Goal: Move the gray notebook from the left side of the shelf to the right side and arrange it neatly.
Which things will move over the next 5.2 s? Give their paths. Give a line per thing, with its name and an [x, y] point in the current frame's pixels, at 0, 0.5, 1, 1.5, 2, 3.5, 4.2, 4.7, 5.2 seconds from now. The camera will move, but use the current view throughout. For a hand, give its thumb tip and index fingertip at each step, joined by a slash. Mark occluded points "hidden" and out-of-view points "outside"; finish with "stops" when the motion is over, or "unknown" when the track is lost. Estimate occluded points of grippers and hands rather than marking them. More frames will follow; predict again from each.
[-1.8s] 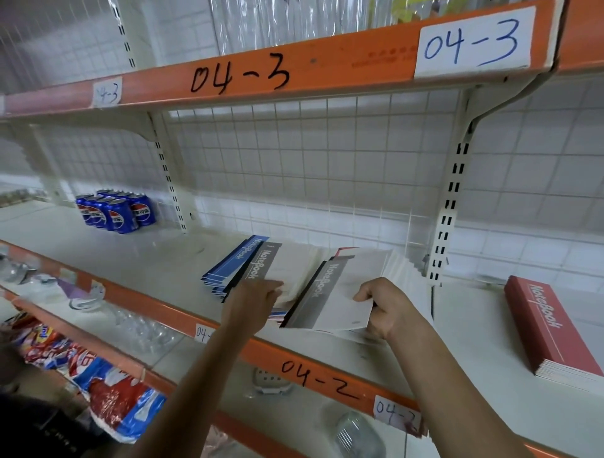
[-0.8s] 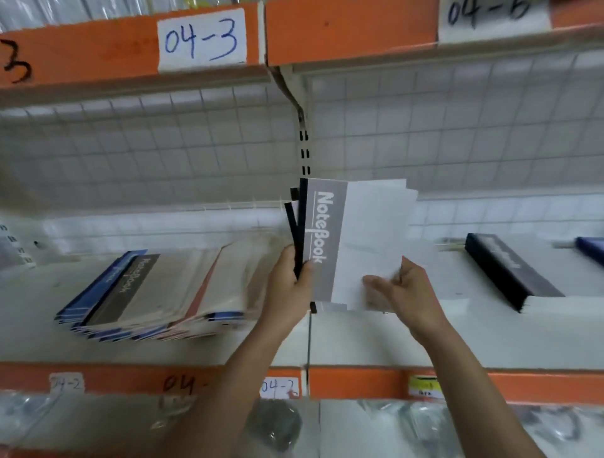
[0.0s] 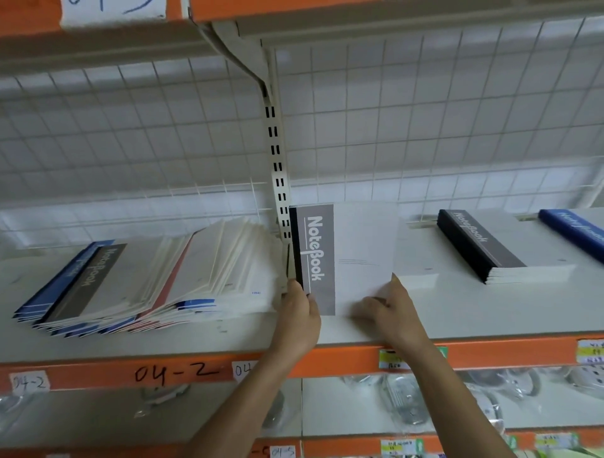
bunch of gray notebooks: [343, 259] [400, 217] [481, 222] [493, 227] [488, 234] [475, 226] stops
left hand: [310, 292]/[310, 296] [378, 249]/[368, 225] [517, 277]/[479, 234] [535, 268]/[492, 234] [534, 269]/[481, 237] [488, 236]/[466, 210] [277, 284]/[271, 258] [137, 316]/[119, 273] [141, 293]/[148, 281]
right hand: [364, 300]/[363, 277] [431, 266]/[452, 229] [532, 266]/[545, 225] [543, 256]/[549, 218] [538, 261]/[537, 231] [513, 245]/[507, 211] [311, 290]/[306, 253] [188, 305]/[176, 275] [163, 273]/[174, 292]

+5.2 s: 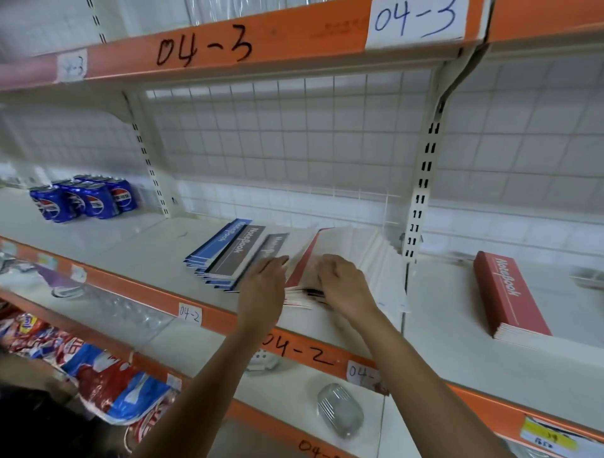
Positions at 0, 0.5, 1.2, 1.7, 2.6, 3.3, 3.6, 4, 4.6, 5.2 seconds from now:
bunch of gray notebooks: [286, 253] [333, 268] [339, 267] [331, 270] [369, 271] [484, 288] [479, 310] [468, 305] [531, 269] outside
left hand: [283, 271]/[290, 262] [264, 285]/[258, 247] [307, 263]/[310, 249] [275, 256]/[277, 245] [373, 268]/[360, 280] [463, 287]/[467, 275] [473, 313]/[487, 300] [462, 336]/[468, 320] [550, 335]/[544, 284] outside
right hand: [311, 258]/[315, 278] [344, 277]/[336, 265] [346, 280]/[338, 270] [350, 280]/[344, 272] [403, 267]/[389, 263] [534, 312]/[560, 326] [539, 351]/[546, 329] [545, 376]/[529, 337] outside outside

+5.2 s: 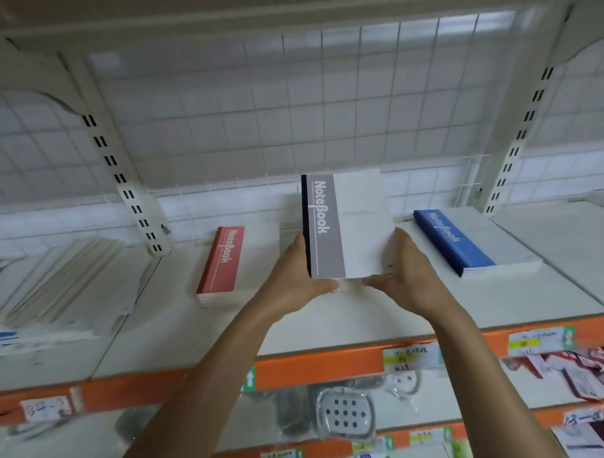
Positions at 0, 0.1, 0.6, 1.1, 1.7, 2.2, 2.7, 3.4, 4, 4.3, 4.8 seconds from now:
bunch of gray notebooks: [348, 224] [357, 223] [357, 231] [355, 239] [353, 240] [356, 236] [345, 231] stops
bunch of gray notebooks: hidden hidden hidden hidden hidden hidden hidden outside outside [20, 305] outside
left hand: [339, 282]/[335, 234] [344, 276]/[337, 233] [363, 266]/[346, 238] [353, 273]/[340, 248] [351, 279]/[340, 255] [355, 260]/[346, 250] [263, 257]/[254, 229] [15, 314]/outside outside/[13, 307] outside outside
right hand: [359, 275]/[379, 238] [371, 268]/[389, 234] [375, 260]/[389, 233] [376, 266]/[387, 248] [374, 275]/[388, 252] [363, 263]/[391, 230] [270, 266]/[280, 229] [28, 314]/[29, 284] [25, 285]/[20, 307] [66, 311]/[35, 296] [38, 316]/[30, 296]

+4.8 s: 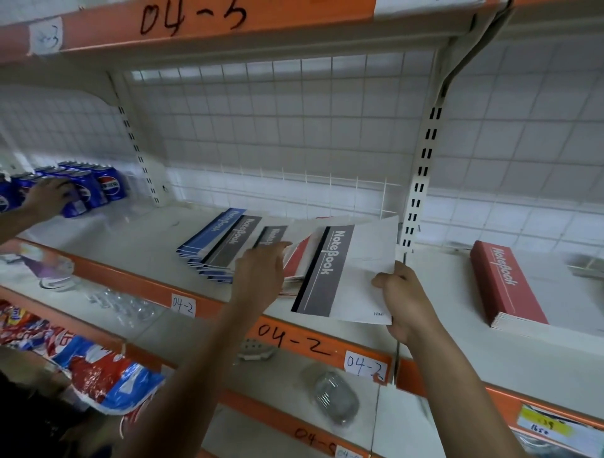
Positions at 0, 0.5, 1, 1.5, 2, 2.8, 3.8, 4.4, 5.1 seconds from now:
bunch of gray notebooks: [349, 270] [353, 275] [351, 274] [365, 271] [461, 244] [470, 285] outside outside outside
left hand: [280, 249]/[289, 236] [298, 266]/[306, 233] [262, 275]/[278, 258] [378, 302]/[384, 283] [414, 256]/[413, 242] [438, 312]/[442, 307] outside outside outside
right hand: [375, 282]/[365, 262] [373, 287]/[367, 270] [371, 284]/[368, 269] [382, 278]/[374, 267] [491, 282]/[493, 267] [517, 340]/[510, 317] outside outside outside

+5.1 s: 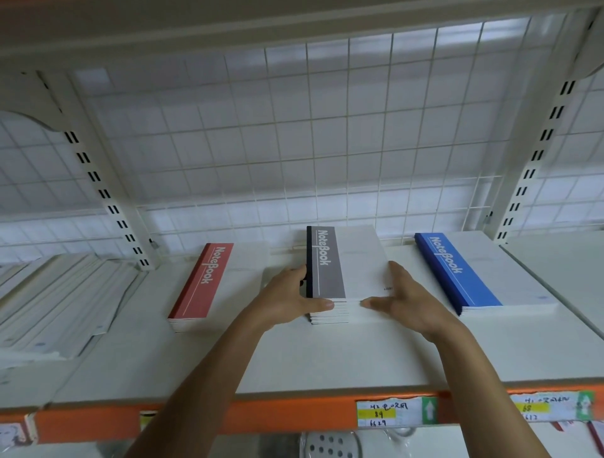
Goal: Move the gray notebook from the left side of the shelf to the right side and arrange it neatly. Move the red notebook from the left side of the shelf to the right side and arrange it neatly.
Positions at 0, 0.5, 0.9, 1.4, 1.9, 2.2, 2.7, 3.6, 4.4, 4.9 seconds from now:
bunch of red notebooks: hidden hidden hidden hidden hidden hidden outside [57, 326] [92, 340] [75, 337]
left hand: [331, 306]/[324, 272] [334, 306]/[326, 281] [291, 271]/[283, 243] [165, 313]/[163, 286] outside outside outside outside/[12, 307] [3, 349]/[18, 336] [33, 356]/[10, 355]
right hand: [363, 298]/[373, 276] [359, 306]/[378, 282] [311, 283]/[327, 242] [169, 313]/[180, 267] [9, 351]/[30, 301] outside/[7, 306] outside/[23, 313] [109, 335]/[104, 314] [122, 346]/[121, 330] [116, 347]/[109, 323]

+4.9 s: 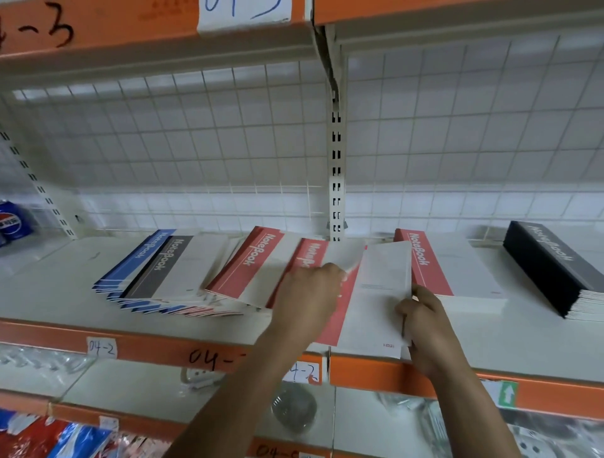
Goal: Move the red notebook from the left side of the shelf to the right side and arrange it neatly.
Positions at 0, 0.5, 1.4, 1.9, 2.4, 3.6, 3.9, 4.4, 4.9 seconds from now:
bunch of red notebooks: [363, 295] [378, 287] [476, 275] [462, 276] [473, 225] [454, 257] [452, 260] [450, 260] [455, 259]
left hand: [320, 306]/[323, 300] [422, 314]/[405, 306] [433, 277]/[438, 268] [423, 305]/[419, 301] [442, 254]/[428, 226] [442, 290]/[425, 268] [440, 294]/[423, 270] [430, 247]/[423, 267] [453, 295]/[439, 277]
right hand: [400, 309]/[385, 286] [396, 301]/[391, 288] [501, 314]/[502, 288] [494, 332]/[482, 300] [483, 283]/[504, 240] [470, 290]/[484, 276] [468, 294]/[480, 276] [459, 255]/[461, 263] [461, 293]/[470, 268]

